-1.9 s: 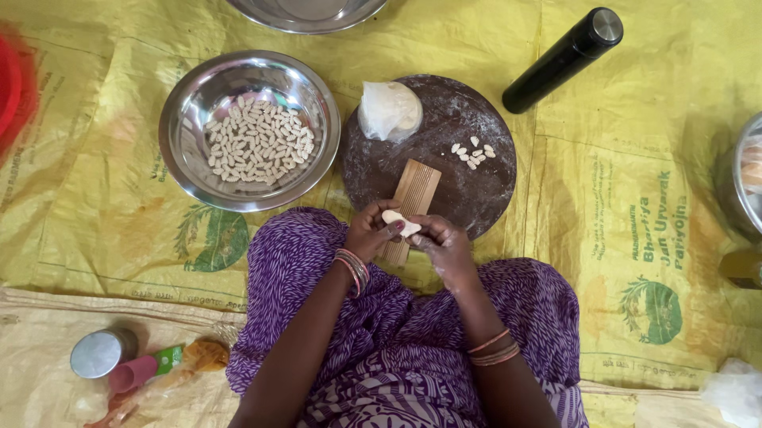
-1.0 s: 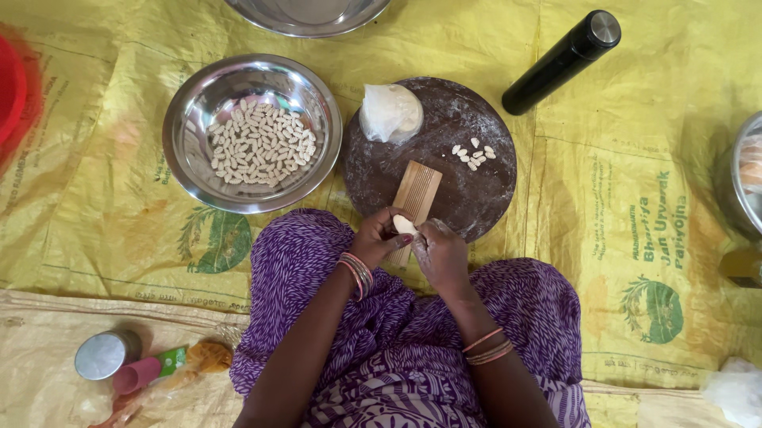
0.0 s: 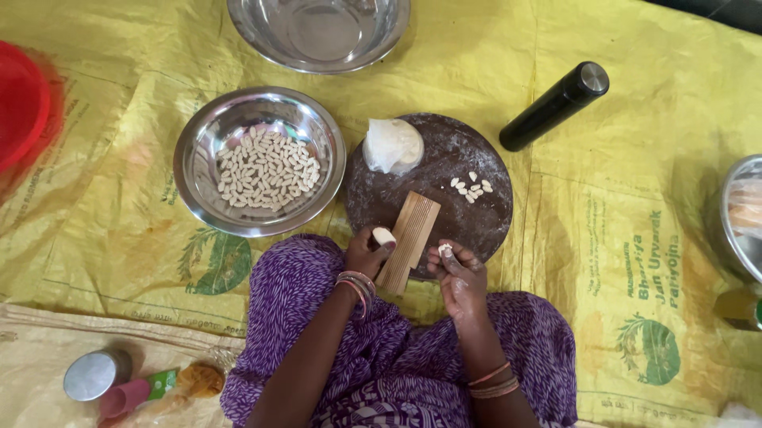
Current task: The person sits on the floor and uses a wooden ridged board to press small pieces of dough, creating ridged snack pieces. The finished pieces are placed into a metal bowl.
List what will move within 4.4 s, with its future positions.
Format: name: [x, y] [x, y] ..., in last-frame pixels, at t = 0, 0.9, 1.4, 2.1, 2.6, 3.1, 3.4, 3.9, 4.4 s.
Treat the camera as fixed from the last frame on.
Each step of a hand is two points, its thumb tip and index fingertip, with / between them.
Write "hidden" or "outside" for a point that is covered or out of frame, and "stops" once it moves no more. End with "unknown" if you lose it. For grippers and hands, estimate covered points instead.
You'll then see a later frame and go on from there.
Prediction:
palm-sized dough lump: [383, 237] [385, 237] [385, 238] [386, 240] [384, 242] [383, 242] [383, 252] [382, 257] [365, 245]
small dough piece: [445, 250] [451, 245] [459, 250] [465, 243] [457, 243] [443, 247] [413, 258] [409, 258] [406, 260]
left hand: [394, 245]/[388, 236] [397, 247]/[391, 235] [397, 248]/[391, 236] [397, 251]/[391, 239] [394, 252]/[388, 237] [395, 252]/[390, 242] [403, 262]/[401, 246] [401, 260]/[404, 256] [376, 237]/[380, 238]
right hand: [447, 250]/[443, 243] [468, 241]/[449, 242] [458, 246]/[457, 239] [467, 243]/[459, 238] [464, 244]/[458, 234] [444, 247]/[439, 243] [414, 254]/[408, 260] [409, 255]/[401, 264] [407, 260]/[402, 262]

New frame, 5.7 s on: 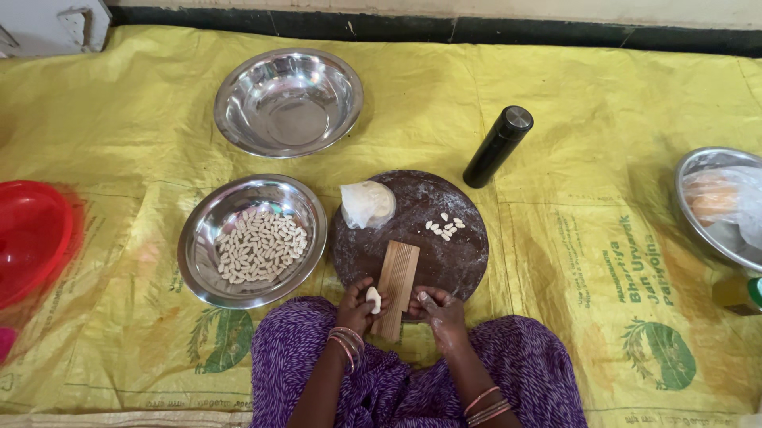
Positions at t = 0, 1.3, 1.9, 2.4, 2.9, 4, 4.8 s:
palm-sized dough lump: [373, 298] [383, 296] [384, 291] [393, 300] [396, 302] [382, 312] [393, 300]
small dough piece: [421, 296] [460, 271] [453, 271] [451, 281] [452, 282] [444, 274] [444, 274]
left hand: [374, 302]/[370, 281] [389, 298]/[385, 283] [391, 294]/[388, 278] [397, 311]/[393, 288] [397, 310]/[397, 291] [384, 307]/[396, 285] [394, 303]/[391, 283]
right hand: [419, 293]/[416, 290] [466, 275]/[463, 268] [456, 271]/[450, 268] [449, 281]/[448, 277] [452, 279]/[454, 273] [388, 317]/[390, 307] [412, 305]/[409, 302]

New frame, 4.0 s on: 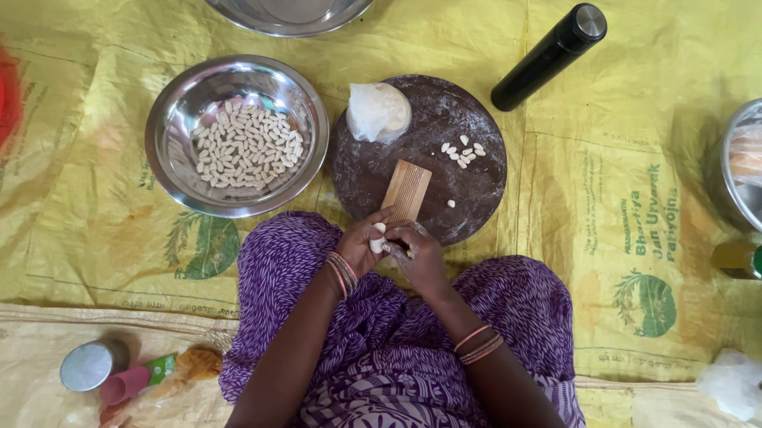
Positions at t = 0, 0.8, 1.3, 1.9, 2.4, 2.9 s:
palm-sized dough lump: [377, 239] [389, 225] [391, 226] [392, 233] [396, 237] [398, 242]
small dough piece: hidden hidden hidden hidden [410, 238] [469, 214]
left hand: [380, 233]/[394, 210] [391, 229]/[389, 206] [394, 228]/[393, 210] [402, 242]/[403, 220] [401, 235]/[404, 227] [403, 241]/[404, 233]
right hand: [385, 246]/[388, 236] [412, 235]/[409, 231] [410, 232]/[406, 225] [404, 238]/[406, 232] [407, 234]/[406, 232] [469, 213]/[468, 209]

